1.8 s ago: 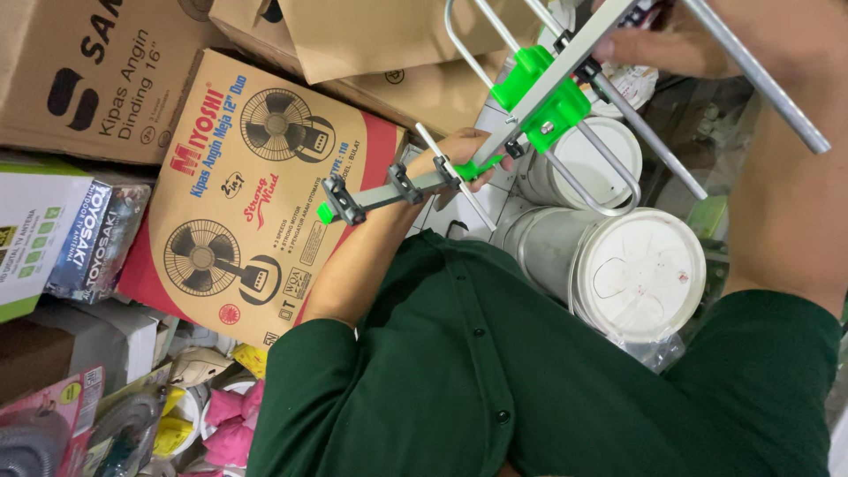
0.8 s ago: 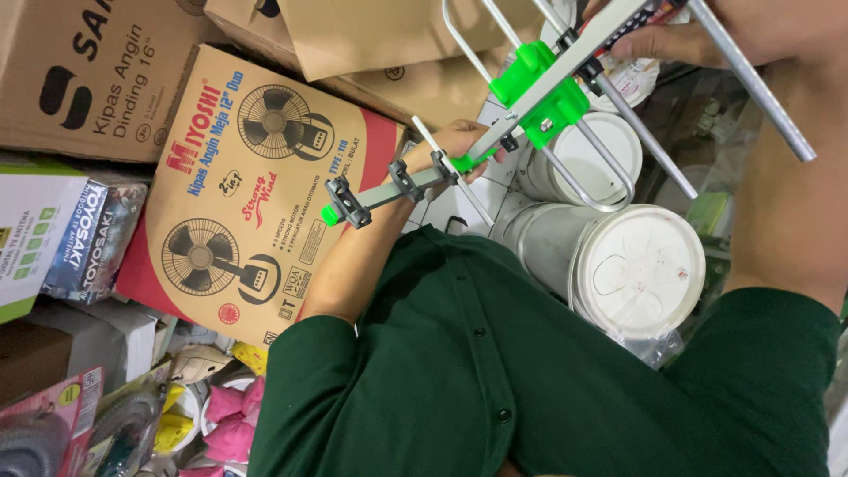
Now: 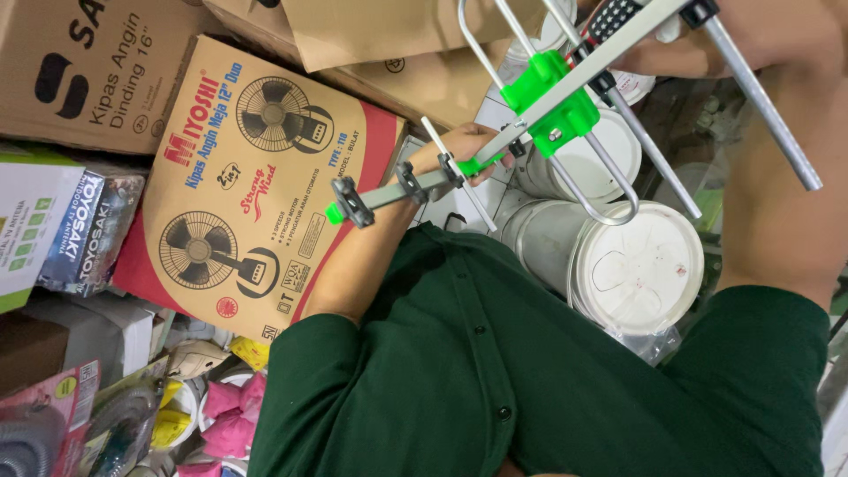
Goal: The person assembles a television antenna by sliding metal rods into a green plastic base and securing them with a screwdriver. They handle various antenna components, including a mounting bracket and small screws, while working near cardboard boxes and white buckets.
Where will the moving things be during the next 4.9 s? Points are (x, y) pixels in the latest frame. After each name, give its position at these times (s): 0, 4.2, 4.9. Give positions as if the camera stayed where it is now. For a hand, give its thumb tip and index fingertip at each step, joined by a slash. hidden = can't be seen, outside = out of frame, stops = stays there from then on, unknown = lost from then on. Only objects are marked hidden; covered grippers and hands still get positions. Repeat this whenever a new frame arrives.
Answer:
screwdriver with stars-and-stripes handle: (603, 27) (571, 34) (581, 30)
left hand: (504, 147)/(505, 165) (492, 135)/(495, 162) (489, 139)/(493, 160)

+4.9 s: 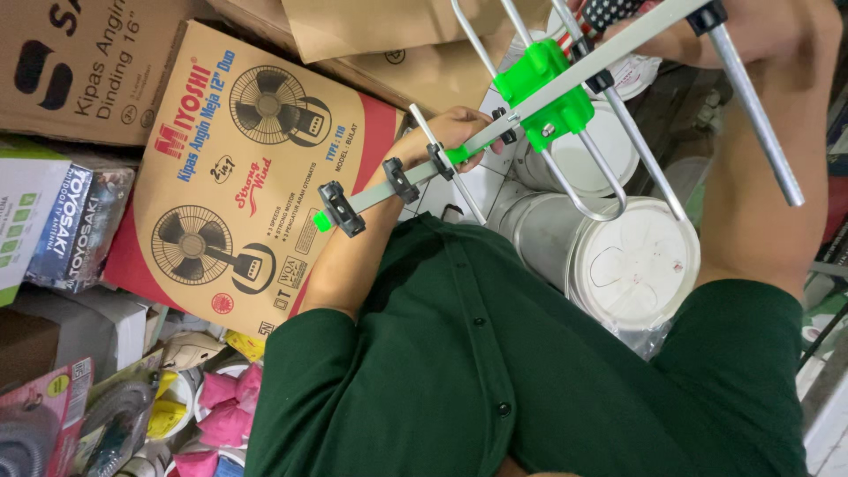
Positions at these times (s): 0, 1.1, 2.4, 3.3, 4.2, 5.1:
TV antenna with green plastic base: (522, 113) (525, 120) (521, 121) (494, 97) (503, 59) (530, 36)
screwdriver with stars-and-stripes handle: (596, 16) (582, 23) hidden hidden hidden (601, 131)
left hand: (494, 128)/(497, 150) (491, 131)/(495, 155) (493, 139)/(496, 160) (487, 123)/(490, 138) (505, 82)/(508, 103) (501, 53)/(512, 63)

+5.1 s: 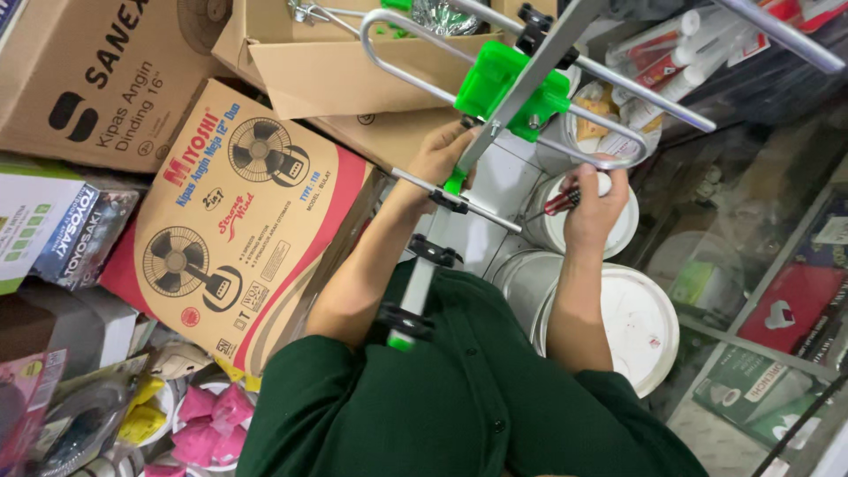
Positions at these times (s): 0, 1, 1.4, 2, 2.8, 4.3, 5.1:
TV antenna with green plastic base: (501, 119) (503, 190) (492, 192) (496, 202) (493, 208) (484, 203) (474, 195)
screwdriver with stars-and-stripes handle: (562, 203) (487, 205) (471, 214) (471, 202) (474, 198) (460, 204) (452, 216)
left hand: (476, 130)/(486, 139) (471, 174)/(474, 169) (458, 176)/(463, 170) (449, 190)/(460, 175) (446, 189)/(449, 163) (438, 184)/(446, 173) (433, 181)/(450, 177)
right hand: (583, 165)/(589, 161) (489, 170)/(485, 179) (484, 175)/(481, 180) (488, 167)/(482, 162) (479, 170)/(468, 169) (479, 166)/(468, 167) (480, 177)/(469, 178)

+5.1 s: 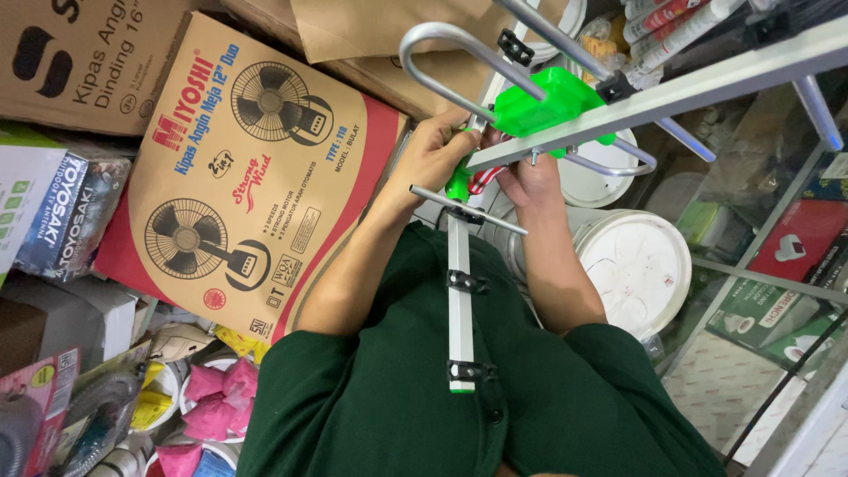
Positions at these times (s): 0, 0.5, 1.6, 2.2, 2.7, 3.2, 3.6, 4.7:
TV antenna with green plastic base: (517, 148) (496, 108) (483, 90) (487, 91) (488, 91) (516, 118) (537, 161) (533, 162)
screwdriver with stars-and-stripes handle: (488, 172) (500, 156) (491, 147) (491, 145) (493, 150) (501, 163) (503, 178) (508, 177)
left hand: (475, 135)/(493, 129) (469, 118)/(491, 110) (454, 115)/(476, 119) (454, 117)/(470, 125) (457, 114)/(468, 125) (482, 115)/(487, 127) (493, 129)/(489, 126) (493, 128)/(489, 127)
right hand: (519, 127)/(507, 129) (516, 115)/(508, 114) (498, 96)/(487, 111) (496, 99)/(486, 111) (493, 98)/(487, 108) (502, 107)/(501, 105) (509, 120)/(511, 125) (509, 117)/(504, 129)

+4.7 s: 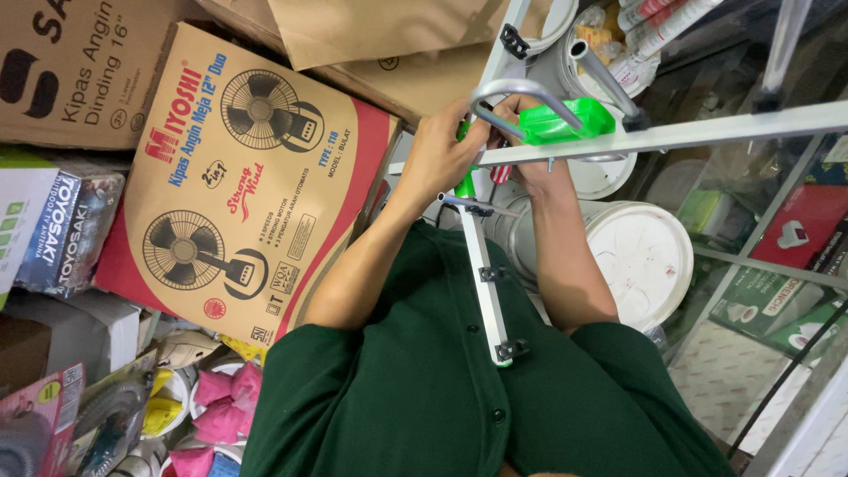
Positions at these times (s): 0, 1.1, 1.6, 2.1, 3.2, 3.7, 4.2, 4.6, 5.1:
TV antenna with green plastic base: (527, 154) (489, 85) (490, 100) (486, 86) (498, 78) (501, 72) (508, 77) (508, 69) (511, 65)
screwdriver with stars-and-stripes handle: (502, 170) (688, 27) (619, 17) (613, 18) outside outside outside outside outside
left hand: (485, 120)/(481, 120) (483, 117)/(478, 141) (478, 125)/(483, 146) (483, 123)/(488, 151) (487, 116)/(491, 144) (491, 111)/(497, 138) (497, 111)/(501, 136) (498, 115)/(502, 138) (504, 115)/(506, 138)
right hand: (501, 109)/(497, 121) (799, 9)/outside outside outside outside outside outside outside outside

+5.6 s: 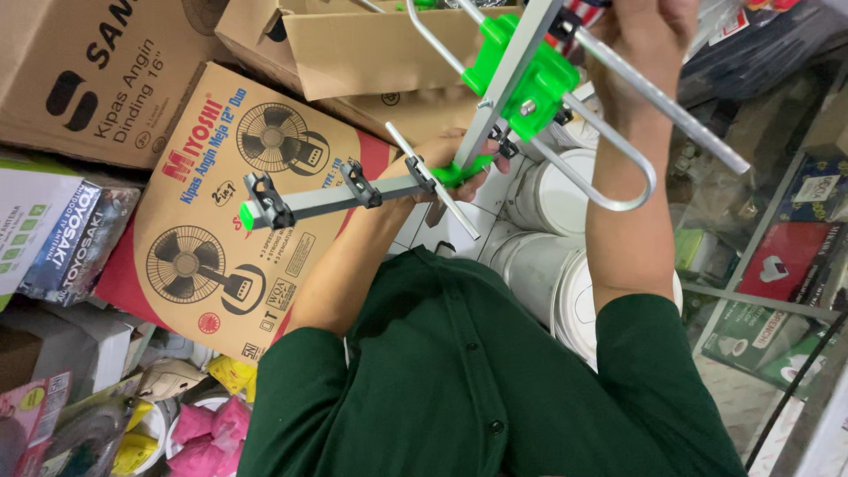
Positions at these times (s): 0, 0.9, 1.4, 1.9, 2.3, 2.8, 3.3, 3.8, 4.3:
TV antenna with green plastic base: (493, 98) (541, 118) (507, 93) (529, 110) (507, 166) (504, 159) (508, 154) (486, 129) (495, 133)
screwdriver with stars-and-stripes handle: (580, 16) hidden hidden hidden (564, 46) (630, 85) (652, 76) (622, 66) (595, 62)
left hand: (496, 143)/(501, 166) (520, 146)/(528, 168) (522, 135)/(527, 161) (528, 151)/(529, 171) (506, 192)/(506, 213) (476, 168)/(484, 185) (486, 161)/(500, 180) (483, 155)/(493, 176) (490, 160)/(499, 181)

